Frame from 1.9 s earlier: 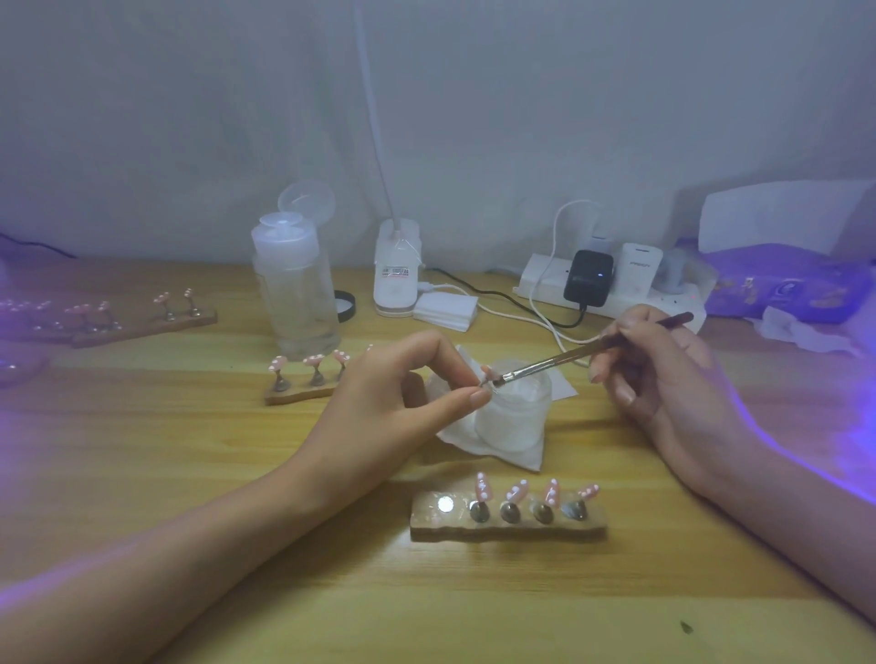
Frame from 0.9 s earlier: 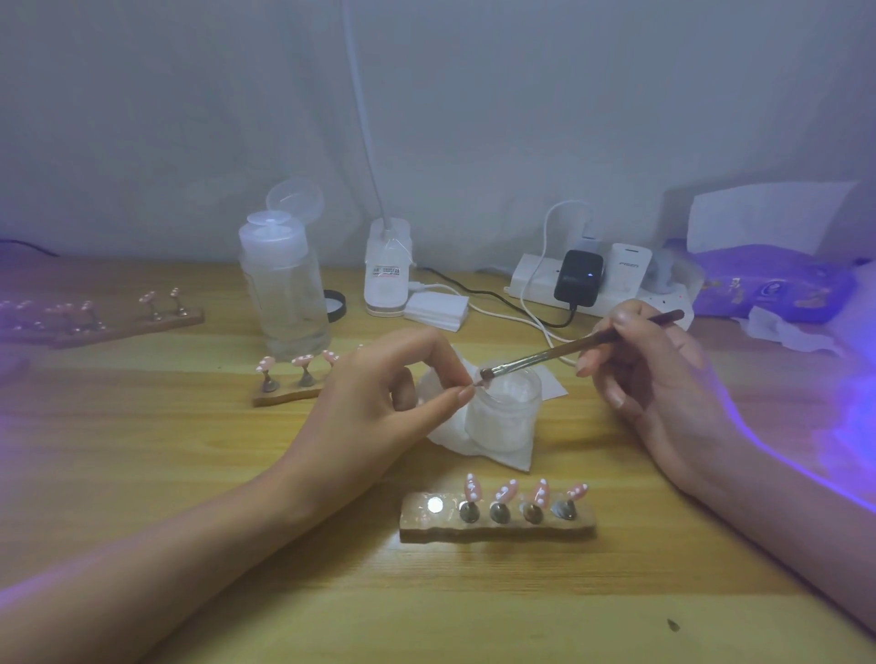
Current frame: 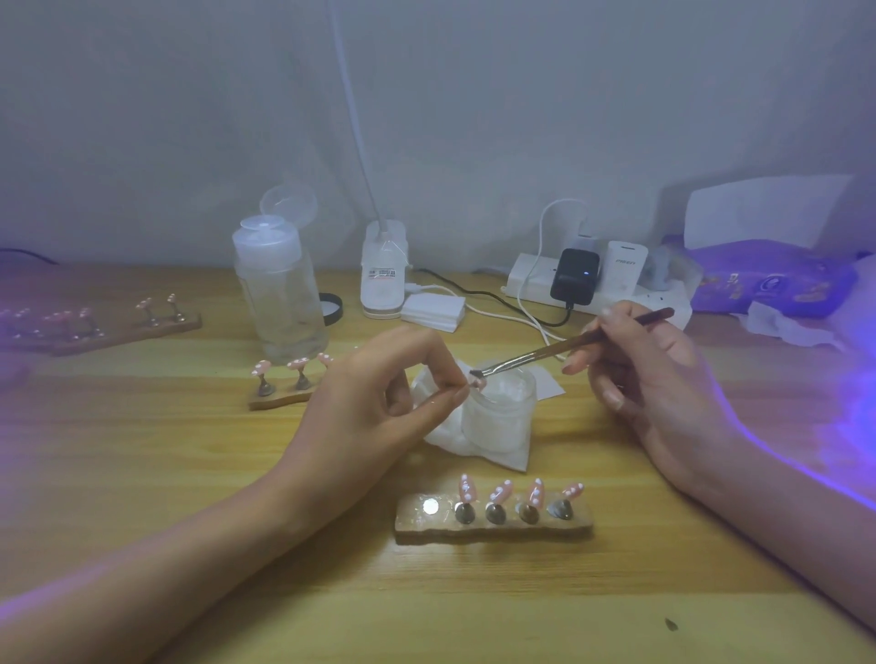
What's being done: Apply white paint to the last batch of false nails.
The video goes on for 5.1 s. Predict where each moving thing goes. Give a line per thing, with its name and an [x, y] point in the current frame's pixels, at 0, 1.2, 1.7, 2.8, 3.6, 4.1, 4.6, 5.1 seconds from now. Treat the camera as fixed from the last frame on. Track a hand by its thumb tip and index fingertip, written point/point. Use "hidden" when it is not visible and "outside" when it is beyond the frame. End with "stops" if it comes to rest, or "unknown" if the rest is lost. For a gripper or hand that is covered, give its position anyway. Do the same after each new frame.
right hand: [603, 302]/[597, 331] [609, 303]/[596, 325] [610, 304]/[607, 329] [611, 309]/[607, 334] [612, 304]/[612, 331] [617, 306]/[616, 330] [609, 310]/[603, 333] [613, 299]/[595, 329]

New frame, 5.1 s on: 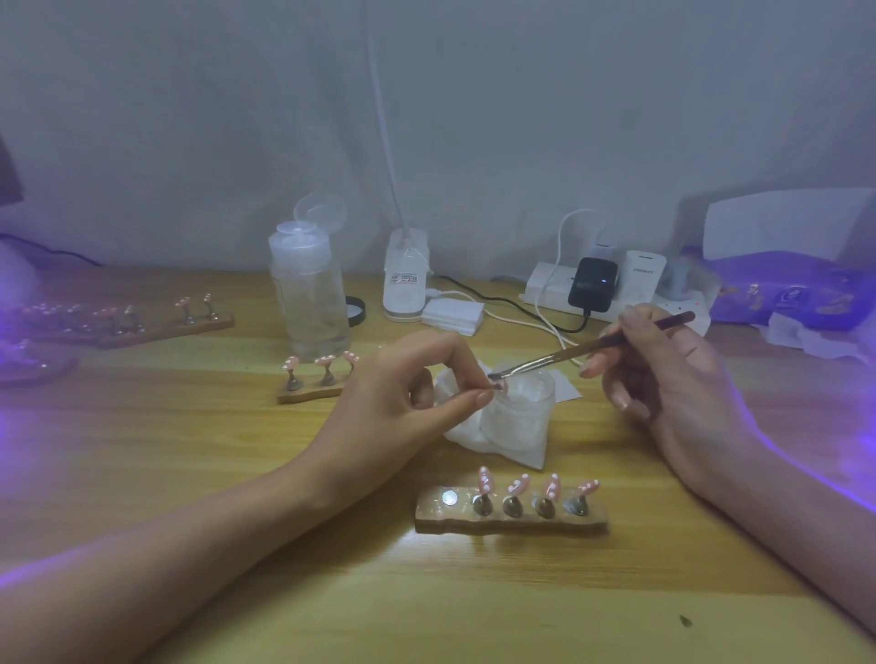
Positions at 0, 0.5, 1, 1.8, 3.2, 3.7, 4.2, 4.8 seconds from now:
brown-handled nail brush: [591, 346] [598, 340] [606, 339] [608, 350] [606, 352] [684, 307] [697, 321] [597, 353]
right hand: [630, 303]/[611, 333] [628, 303]/[623, 331] [633, 306]/[633, 332] [631, 315]/[631, 340] [630, 314]/[632, 340] [711, 269]/[714, 294] [714, 297]/[716, 288] [637, 316]/[635, 341]

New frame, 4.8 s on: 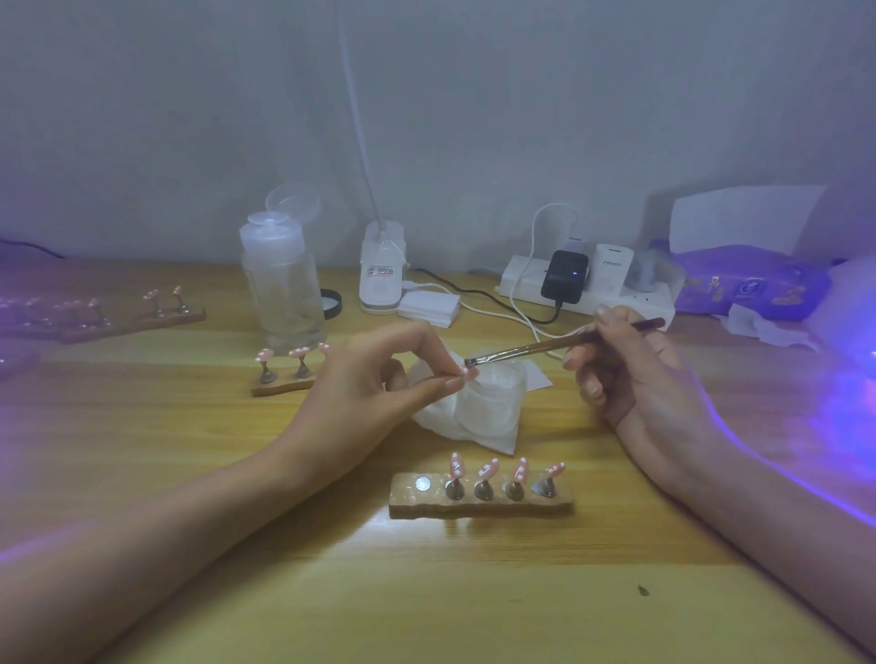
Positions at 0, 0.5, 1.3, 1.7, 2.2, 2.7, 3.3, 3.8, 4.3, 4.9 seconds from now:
brown-handled nail brush: [565, 342] [572, 345] [568, 343] [570, 340] [572, 345] [588, 345] [582, 350] [585, 349] [594, 342] [553, 341]
pink dotted false nail on metal stand: [469, 372] [468, 375] [467, 372] [467, 372] [464, 370] [364, 249] [423, 476] stops
pink dotted false nail on metal stand: [456, 476] [456, 476] [456, 476] [456, 476] [456, 476] [456, 476] [456, 476] [456, 474] [463, 486] [443, 273]
left hand: [465, 381]/[450, 385] [462, 381]/[448, 387] [460, 383]/[449, 392] [460, 382]/[447, 391] [458, 383]/[444, 394] [379, 269]/[365, 262] [432, 492]/[429, 480] [452, 490]/[452, 473] [470, 487]/[459, 485] [445, 292]/[431, 292]
right hand: [603, 306]/[600, 331] [597, 308]/[605, 335] [598, 307]/[608, 336] [603, 306]/[608, 335] [599, 308]/[605, 340] [618, 310]/[618, 337] [614, 307]/[613, 334] [613, 309]/[610, 336] [627, 298]/[626, 330] [543, 308]/[553, 339]

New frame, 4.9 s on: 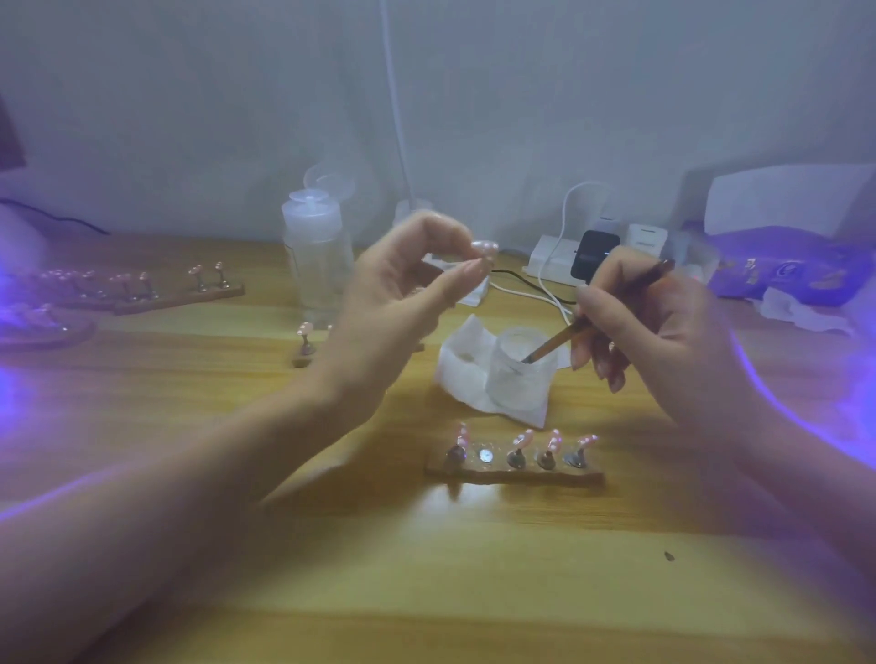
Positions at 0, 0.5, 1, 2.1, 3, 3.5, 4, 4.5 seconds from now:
brown-handled nail brush: [589, 319] [621, 318] [612, 316] [602, 323] [609, 326] [601, 324] [606, 320] [611, 320]
pink dotted false nail on metal stand: [483, 251] [488, 327] [496, 343] [501, 346] stops
left hand: [485, 268]/[473, 268] [487, 336]/[486, 335] [489, 355]/[479, 354] [491, 356]/[478, 361] [490, 356]/[475, 363] [492, 356]/[476, 364] [497, 359]/[483, 366] [508, 361]/[489, 366]
right hand: [580, 286]/[588, 317] [652, 275]/[649, 305] [642, 287]/[645, 308] [630, 291]/[638, 316] [630, 292]/[640, 318] [625, 290]/[632, 318] [634, 289]/[643, 315] [640, 291]/[649, 316]

